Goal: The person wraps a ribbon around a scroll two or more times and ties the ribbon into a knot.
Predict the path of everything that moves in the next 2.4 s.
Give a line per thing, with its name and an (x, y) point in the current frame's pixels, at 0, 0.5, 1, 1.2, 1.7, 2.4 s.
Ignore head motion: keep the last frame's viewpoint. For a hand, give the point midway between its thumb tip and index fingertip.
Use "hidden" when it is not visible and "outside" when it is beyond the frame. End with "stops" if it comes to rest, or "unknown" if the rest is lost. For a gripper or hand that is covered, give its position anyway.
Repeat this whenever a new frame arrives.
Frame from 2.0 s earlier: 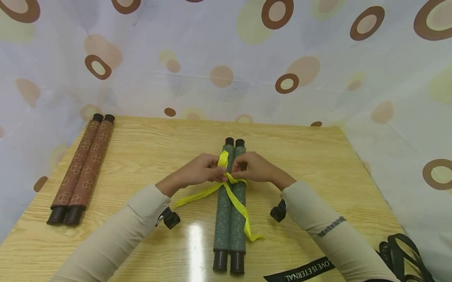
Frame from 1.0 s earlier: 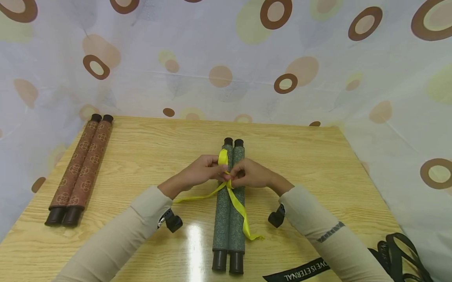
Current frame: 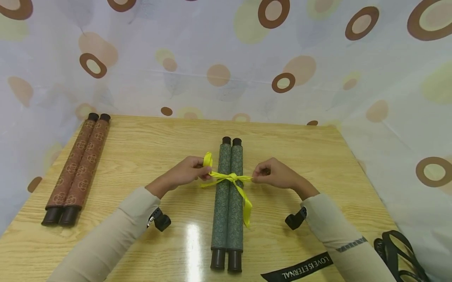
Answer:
left hand: (218, 170) (211, 171) (210, 169) (207, 164) (216, 192) unknown
right hand: (257, 179) (266, 185) (269, 188) (268, 186) (252, 197) unknown

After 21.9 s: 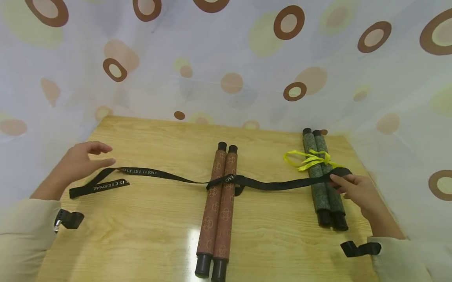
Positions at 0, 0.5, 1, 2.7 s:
left hand: (128, 155) (204, 174) (214, 177) unknown
right hand: (329, 179) (275, 179) (250, 181) unknown

